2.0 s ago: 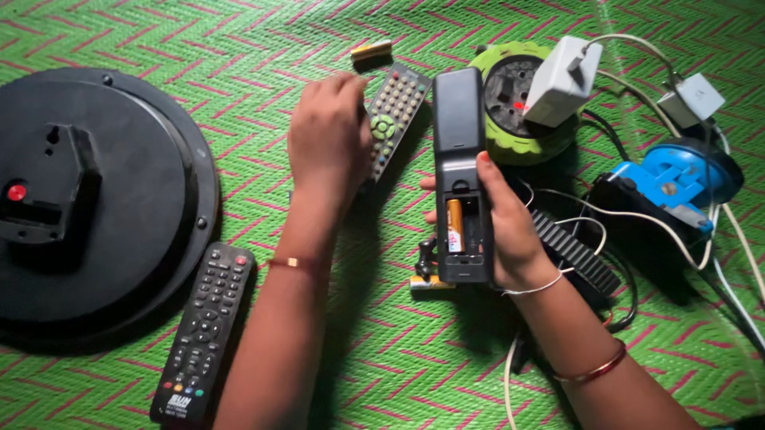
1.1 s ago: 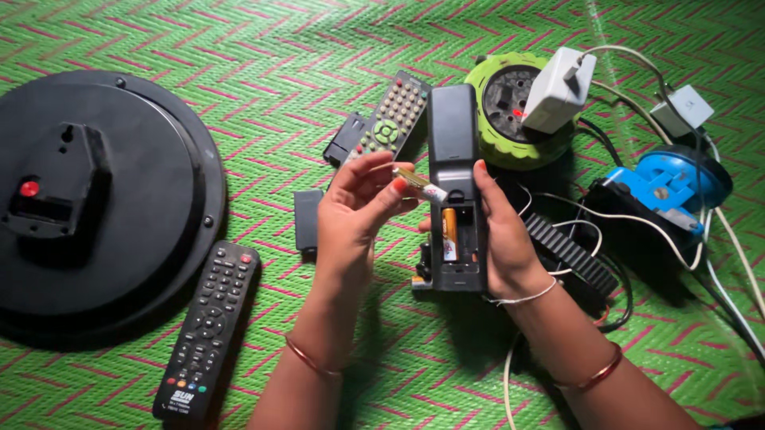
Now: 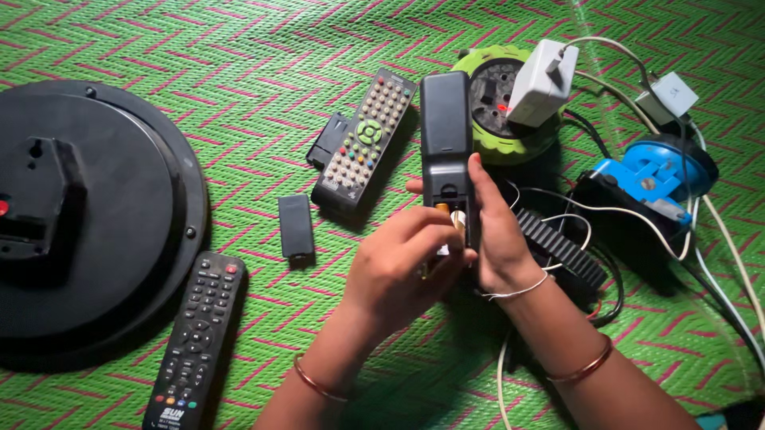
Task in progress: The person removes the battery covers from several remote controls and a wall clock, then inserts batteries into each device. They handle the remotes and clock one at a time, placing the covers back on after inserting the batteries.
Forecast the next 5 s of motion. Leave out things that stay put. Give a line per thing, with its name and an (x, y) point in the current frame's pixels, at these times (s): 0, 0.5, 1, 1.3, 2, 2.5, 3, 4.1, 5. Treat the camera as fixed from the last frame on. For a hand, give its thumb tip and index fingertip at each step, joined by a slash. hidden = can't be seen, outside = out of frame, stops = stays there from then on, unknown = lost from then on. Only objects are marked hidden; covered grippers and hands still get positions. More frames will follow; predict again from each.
left hand: (470, 258)/(454, 240) (475, 267)/(464, 260) (479, 254)/(452, 247) (481, 266)/(444, 246) (457, 276)/(438, 217) (461, 270)/(434, 226) (466, 256)/(436, 205) (470, 252)/(427, 183) (446, 216)/(417, 154)
right hand: (479, 154)/(415, 185) (484, 153)/(424, 192) (487, 150)/(427, 183) (485, 153)/(423, 188) (488, 151)/(429, 172) (487, 154)/(429, 174) (491, 153)/(439, 173) (497, 151)/(444, 172) (481, 158)/(431, 166)

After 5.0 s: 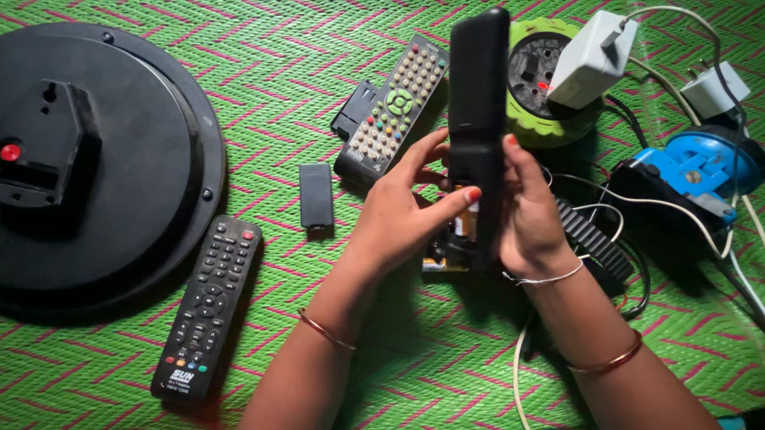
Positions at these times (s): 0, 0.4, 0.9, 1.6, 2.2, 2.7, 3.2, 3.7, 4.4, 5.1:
black remote with silver button face: (477, 141) (461, 164) (467, 165) (471, 162) (510, 166) (506, 160) (508, 163) (510, 159) (520, 155) (503, 149)
left hand: (473, 199)/(444, 129) (429, 153)/(438, 138) (435, 155)/(444, 137) (442, 157)/(447, 134) (434, 156)/(423, 169) (494, 239)/(467, 210) (476, 228)/(472, 218) (498, 232)/(480, 199) (480, 220)/(485, 194) (451, 181)/(456, 201)
right hand: (514, 138)/(456, 143) (471, 166)/(456, 153) (474, 164)/(462, 149) (483, 158)/(466, 143) (554, 134)/(471, 120) (559, 126)/(474, 131) (560, 128)/(476, 132) (560, 127)/(479, 130) (575, 115)/(487, 115) (531, 146)/(497, 130)

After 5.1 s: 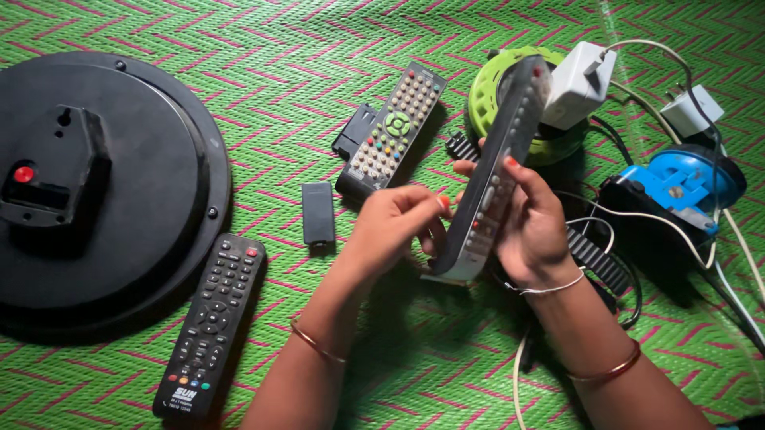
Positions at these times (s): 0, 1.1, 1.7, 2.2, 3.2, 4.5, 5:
black remote with silver button face: (493, 170) (475, 192) (499, 189) (484, 189) (460, 199) stops
grey remote with green button ring: (392, 131) (392, 131) (392, 131) (392, 131) (390, 108) (447, 139) (449, 138)
left hand: (444, 200)/(449, 218) (385, 155)/(398, 163) (413, 176)/(415, 186) (472, 243)/(479, 230) (379, 137)/(364, 117) (452, 183)/(438, 147) (455, 182)/(437, 143)
right hand: (518, 166)/(486, 152) (500, 161)/(452, 175) (542, 148)/(465, 135) (524, 154)/(453, 147) (469, 178)/(481, 127) (459, 191)/(456, 153) (462, 187)/(454, 154)

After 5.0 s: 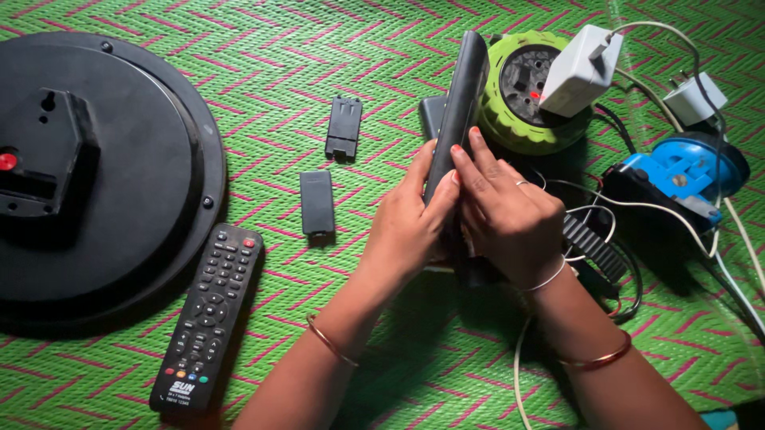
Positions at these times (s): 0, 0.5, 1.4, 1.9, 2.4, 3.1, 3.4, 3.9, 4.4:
grey remote with green button ring: (453, 129) (451, 135) (454, 135) (463, 154) (462, 163) (458, 161) (459, 163) stops
curved dark battery cover: hidden hidden (462, 18) (441, 19) stops
left hand: (456, 176)/(438, 137) (454, 177)/(435, 130) (435, 170)/(432, 137) (442, 178)/(457, 166) (441, 173)/(455, 176) (433, 168)/(453, 175) (436, 168)/(455, 179) (440, 167)/(452, 182) (452, 179)/(451, 194)
right hand: (463, 181)/(456, 148) (464, 179)/(488, 119) (533, 138)/(560, 77) (500, 147)/(485, 109) (486, 160)/(479, 110) (492, 154)/(493, 105) (479, 176)/(489, 115) (474, 191)/(478, 138) (495, 168)/(490, 141)

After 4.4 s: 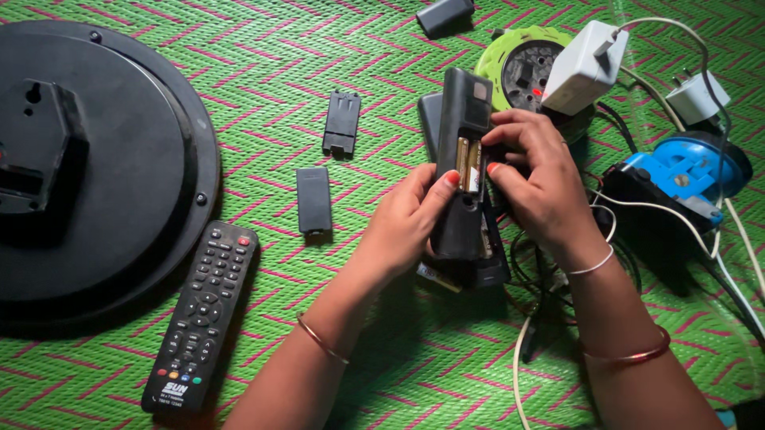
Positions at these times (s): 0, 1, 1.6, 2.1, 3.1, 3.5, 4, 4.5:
grey remote with green button ring: (463, 165) (457, 160) (387, 155) stops
gold and white battery: (481, 233) (481, 233) (481, 233) (480, 230) (479, 224) (470, 220) (436, 187) (434, 187)
gold and white battery: (475, 167) (477, 168) (490, 179) (488, 169) (479, 182) (478, 175) (490, 201) (483, 228)
left hand: (451, 180)/(450, 194) (444, 171)/(441, 171) (429, 176)/(419, 181) (483, 244)/(467, 236) (472, 250)/(482, 217) (478, 268)/(471, 249) (459, 208)/(449, 203) (458, 207)/(444, 203)
right hand: (495, 169)/(490, 141) (484, 162)/(503, 140) (490, 160)/(493, 147) (491, 151)/(498, 139) (475, 161)/(482, 152) (479, 160)/(481, 142) (497, 192)/(502, 183) (476, 248)/(501, 232)

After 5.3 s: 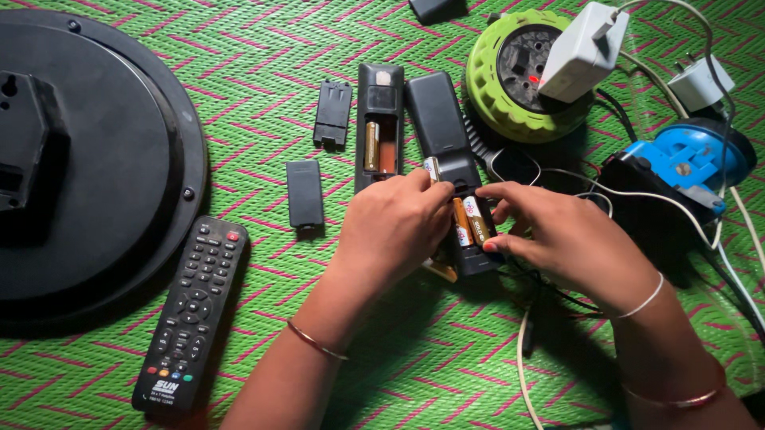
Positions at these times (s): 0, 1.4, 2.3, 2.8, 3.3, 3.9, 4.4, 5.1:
black remote with silver button face: (453, 173) (454, 171) (472, 161) (476, 175) (473, 176) (487, 190) (472, 198) (462, 197)
gold and white battery: (432, 173) (412, 170) hidden hidden hidden hidden (421, 177) (411, 156)
gold and white battery: (477, 221) (479, 253) stops
left hand: (448, 207)/(441, 199) (438, 203)/(434, 177) (433, 195)/(426, 143) (443, 209)/(441, 173) (443, 207)/(441, 175) (416, 175)/(406, 161) (418, 190)/(406, 170) (410, 167)/(400, 156)
right hand: (485, 249)/(481, 190) (472, 223)/(487, 165) (506, 163)/(514, 115) (480, 177)/(474, 154) (474, 178)/(473, 154) (492, 164)/(453, 139) (478, 165)/(473, 148) (467, 177)/(480, 124)

